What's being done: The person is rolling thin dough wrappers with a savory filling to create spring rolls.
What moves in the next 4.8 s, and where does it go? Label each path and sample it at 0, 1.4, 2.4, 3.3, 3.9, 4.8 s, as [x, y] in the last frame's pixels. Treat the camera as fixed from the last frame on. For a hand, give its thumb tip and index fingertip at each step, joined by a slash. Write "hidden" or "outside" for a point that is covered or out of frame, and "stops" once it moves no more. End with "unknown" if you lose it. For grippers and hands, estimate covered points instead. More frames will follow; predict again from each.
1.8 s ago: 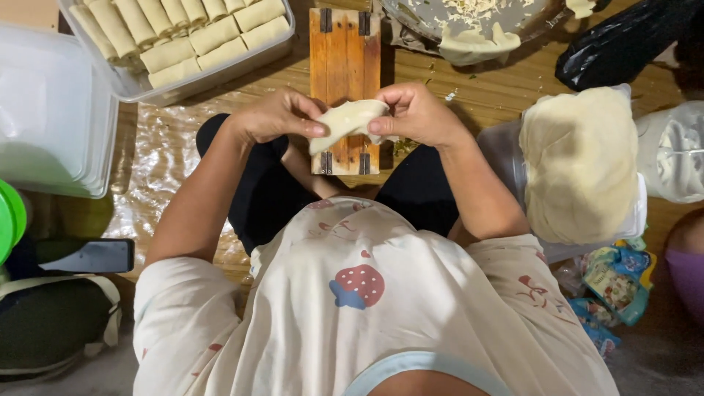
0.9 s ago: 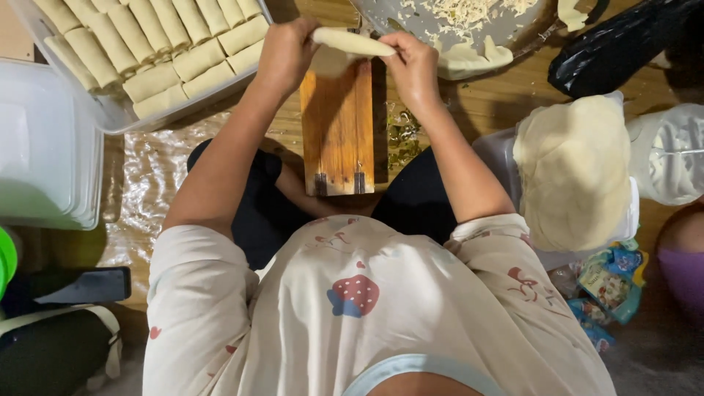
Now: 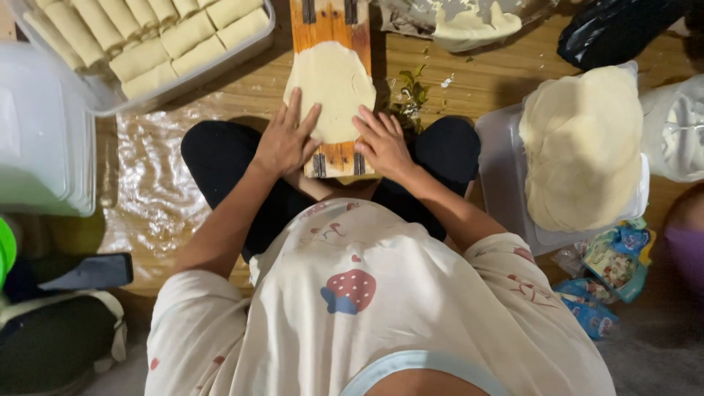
thin dough wrapper (spring roll): [330, 92] [299, 80] stops
pinch of shredded filling: hidden outside outside [315, 103] [311, 111] [316, 107]
left hand: [322, 140]/[318, 106] [321, 154]/[311, 112] [320, 151]/[308, 110] [308, 116]/[303, 105] [305, 117]/[305, 114] [314, 117]/[312, 118]
right hand: [354, 144]/[352, 118] outside outside [320, 111]/[314, 102] [322, 115]/[318, 111] [325, 117]/[321, 113]

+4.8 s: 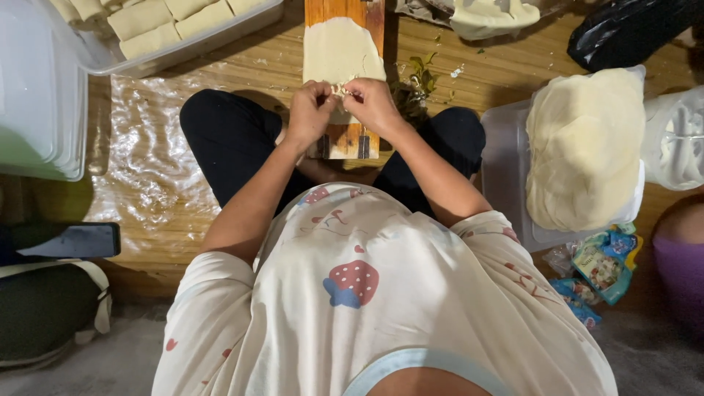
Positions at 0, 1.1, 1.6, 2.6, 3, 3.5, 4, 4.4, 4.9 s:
thin dough wrapper (spring roll): [341, 61] [341, 61] [341, 61] [341, 61] [344, 69] [351, 63] [352, 63] [353, 62] [357, 58]
left hand: [337, 100]/[335, 101] [330, 100]/[337, 71] [315, 97]/[313, 88] [329, 108]/[331, 82] [335, 129]/[333, 127] [341, 115]/[337, 108] [332, 117]/[331, 89] [331, 96]/[333, 92] [331, 101]/[336, 69]
right hand: [347, 101]/[343, 97] [361, 99]/[353, 92] [359, 95]/[354, 94] [386, 59]/[386, 53] [457, 26]/[456, 13] [364, 110]/[350, 93] [354, 104]/[353, 100] [360, 96]/[359, 93] [361, 94]/[364, 89]

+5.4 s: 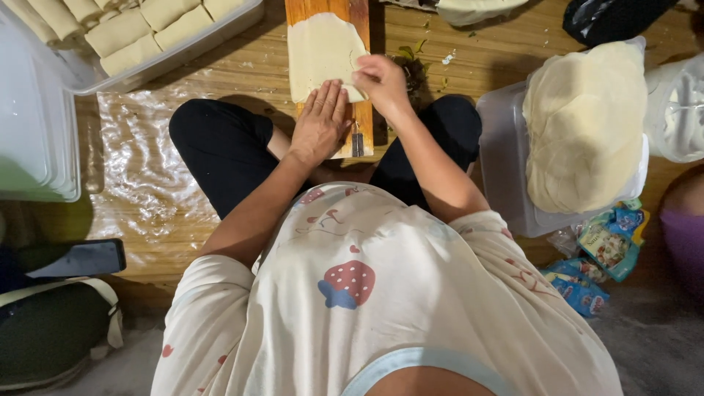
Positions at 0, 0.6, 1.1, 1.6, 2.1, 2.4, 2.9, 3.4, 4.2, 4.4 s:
thin dough wrapper (spring roll): [327, 57] [315, 57] [318, 60] [313, 60] [305, 54] [311, 62] [311, 61] [318, 60] stops
hinged wooden folding board: [329, 65] [323, 66] [321, 71] [320, 77] stops
left hand: [349, 122]/[341, 89] [340, 130]/[340, 84] [331, 113]/[331, 84] [311, 104]/[268, 82] [291, 94]/[287, 92] [315, 99]/[311, 96] [314, 103]/[311, 89] [325, 104]/[315, 96] [312, 89]/[317, 72] [325, 104]/[322, 85]
right hand: [356, 80]/[358, 63] [343, 145]/[363, 116] [352, 144]/[367, 113] [345, 104]/[342, 96] [303, 97]/[302, 97] [301, 58]/[306, 36] [311, 58]/[311, 39] [341, 77]/[336, 67] [341, 86]/[329, 80] [333, 96]/[330, 88]

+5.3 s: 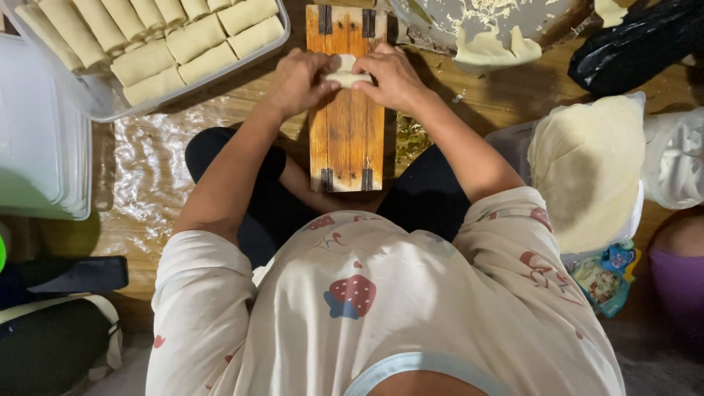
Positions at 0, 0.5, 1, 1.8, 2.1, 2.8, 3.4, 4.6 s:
thin dough wrapper (spring roll): [345, 73] [348, 61] [350, 96] [337, 118] [336, 140] [340, 135] [165, 8] hidden
left hand: [333, 87]/[330, 68] [336, 82]/[339, 45] [337, 84]/[332, 92] [328, 127]/[331, 105] [323, 130]/[321, 127] [330, 147]/[329, 113] outside/[165, 8] unknown
right hand: [360, 87]/[359, 78] [360, 86]/[357, 54] [362, 90]/[361, 89] [345, 129]/[342, 110] [349, 140]/[353, 137] [337, 149]/[340, 124] [314, 136]/[314, 101] [506, 168]/[506, 165]

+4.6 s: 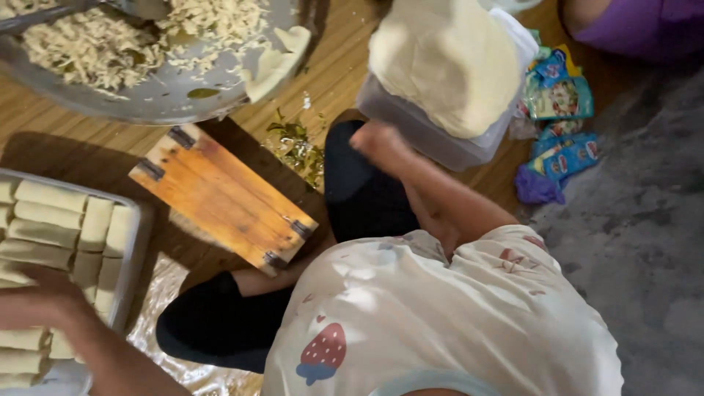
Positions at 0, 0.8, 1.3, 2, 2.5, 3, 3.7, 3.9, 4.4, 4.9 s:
thin round dough wrapper: hidden [461, 57] [461, 57] [461, 57] [461, 57] [483, 48] [330, 143] [290, 160] [198, 218] [215, 217]
right hand: [360, 145]/[358, 142] [519, 67]/[521, 71] [518, 63]/[521, 65] [486, 16]/outside outside outside [333, 131]/[330, 121] [290, 151]/[275, 134] [237, 218]/[224, 212] [169, 203]/[176, 214]

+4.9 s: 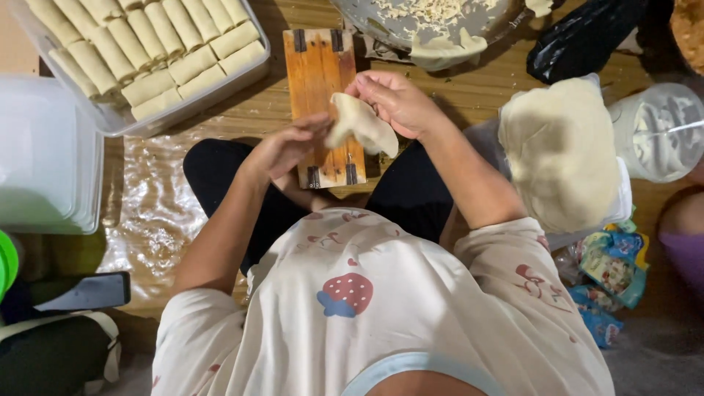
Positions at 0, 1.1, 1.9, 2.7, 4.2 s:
thin round dough wrapper: [361, 124] [342, 124] [354, 96] [347, 108] [316, 107]
left hand: [305, 136]/[317, 121] [307, 121]/[301, 114] [355, 115]/[333, 76] [320, 108]/[332, 92] [315, 171]/[302, 137]
right hand: [361, 83]/[351, 96] [375, 121]/[368, 111] [366, 78]/[356, 64] [379, 97]/[372, 87] [362, 93]/[355, 78]

